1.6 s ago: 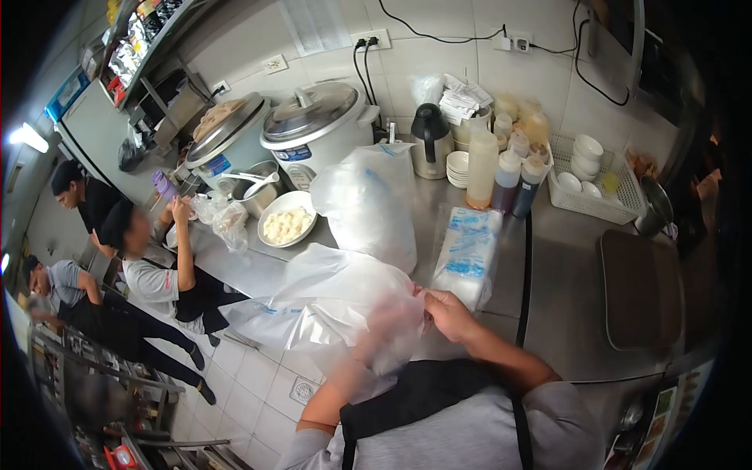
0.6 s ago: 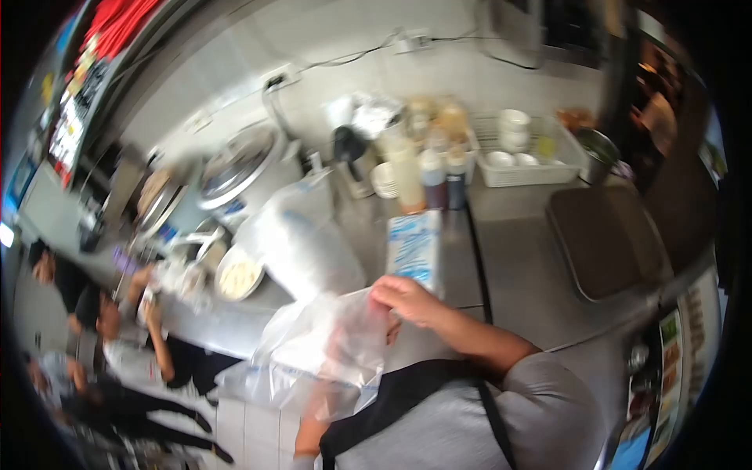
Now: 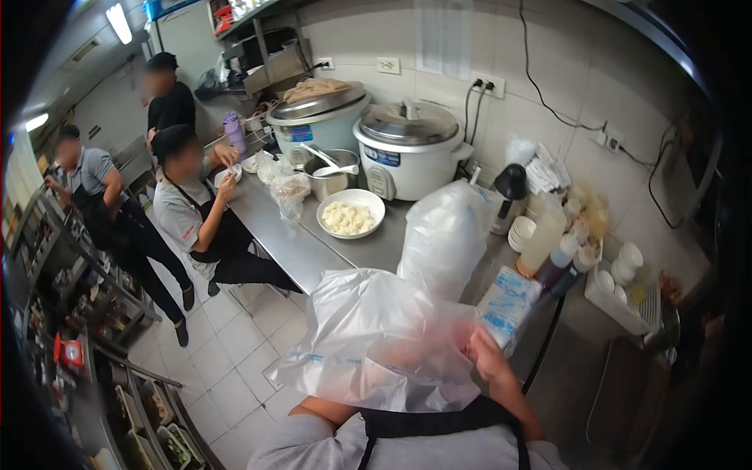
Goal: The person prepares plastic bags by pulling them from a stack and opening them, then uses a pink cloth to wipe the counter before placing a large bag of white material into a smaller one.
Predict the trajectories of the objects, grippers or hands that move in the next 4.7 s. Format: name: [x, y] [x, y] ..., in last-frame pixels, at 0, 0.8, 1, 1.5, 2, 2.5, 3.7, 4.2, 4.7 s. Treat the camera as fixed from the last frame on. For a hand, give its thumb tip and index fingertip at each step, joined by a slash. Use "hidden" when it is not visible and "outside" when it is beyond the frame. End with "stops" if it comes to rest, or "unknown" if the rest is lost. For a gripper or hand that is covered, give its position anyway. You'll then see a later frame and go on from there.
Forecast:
thin translucent plastic bag: [378, 341] [383, 307] [395, 338] [412, 335] [425, 354] [446, 285] [460, 199] [450, 222] [448, 245]
large filled bag of white material: [444, 239] [444, 239] [444, 239] [444, 239] [444, 239] [444, 239] [444, 239] [441, 247] [447, 257]
left hand: [442, 332]/[449, 328] [420, 329]/[429, 327] [428, 337]/[437, 335] [390, 301]/[398, 301] [393, 329]/[412, 335] [417, 238]/[438, 216] [411, 215]/[422, 202] [399, 243]/[411, 233] [406, 262]/[419, 257]
right hand: [470, 333]/[460, 328] [494, 298]/[486, 299] [494, 301]/[486, 308] [479, 333]/[468, 342] [525, 331]/[506, 341] [512, 316]/[481, 298] [470, 234]/[458, 240] [462, 253]/[453, 255] [469, 268]/[458, 268]

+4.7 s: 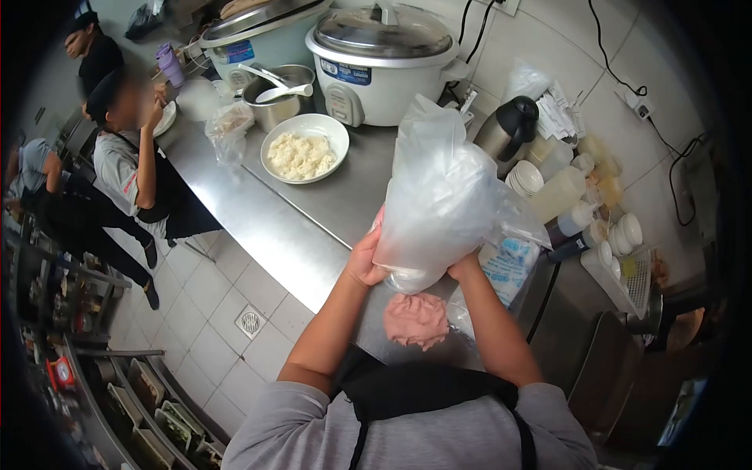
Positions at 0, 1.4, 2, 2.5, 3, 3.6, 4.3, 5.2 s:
thin translucent plastic bag: [437, 197] [445, 208] [432, 189] [448, 194] [438, 231] [410, 198] [417, 180] [420, 180]
large filled bag of white material: [435, 214] [437, 219] [425, 202] [425, 202] [431, 249] [407, 213] [415, 197] [414, 199]
left hand: [381, 225]/[399, 217] [378, 251]/[394, 245] [385, 220]/[393, 217] [377, 232]/[378, 230] [335, 220]/[347, 223] [359, 223]/[360, 225] [380, 247]/[370, 238] [417, 329]/[420, 319]
right hand: [461, 225]/[445, 222] [454, 256]/[452, 247] [456, 222]/[446, 221] [540, 147]/[545, 134] [408, 178]/[428, 162] [404, 192]/[433, 156] [403, 265]/[443, 232] [431, 331]/[432, 322]

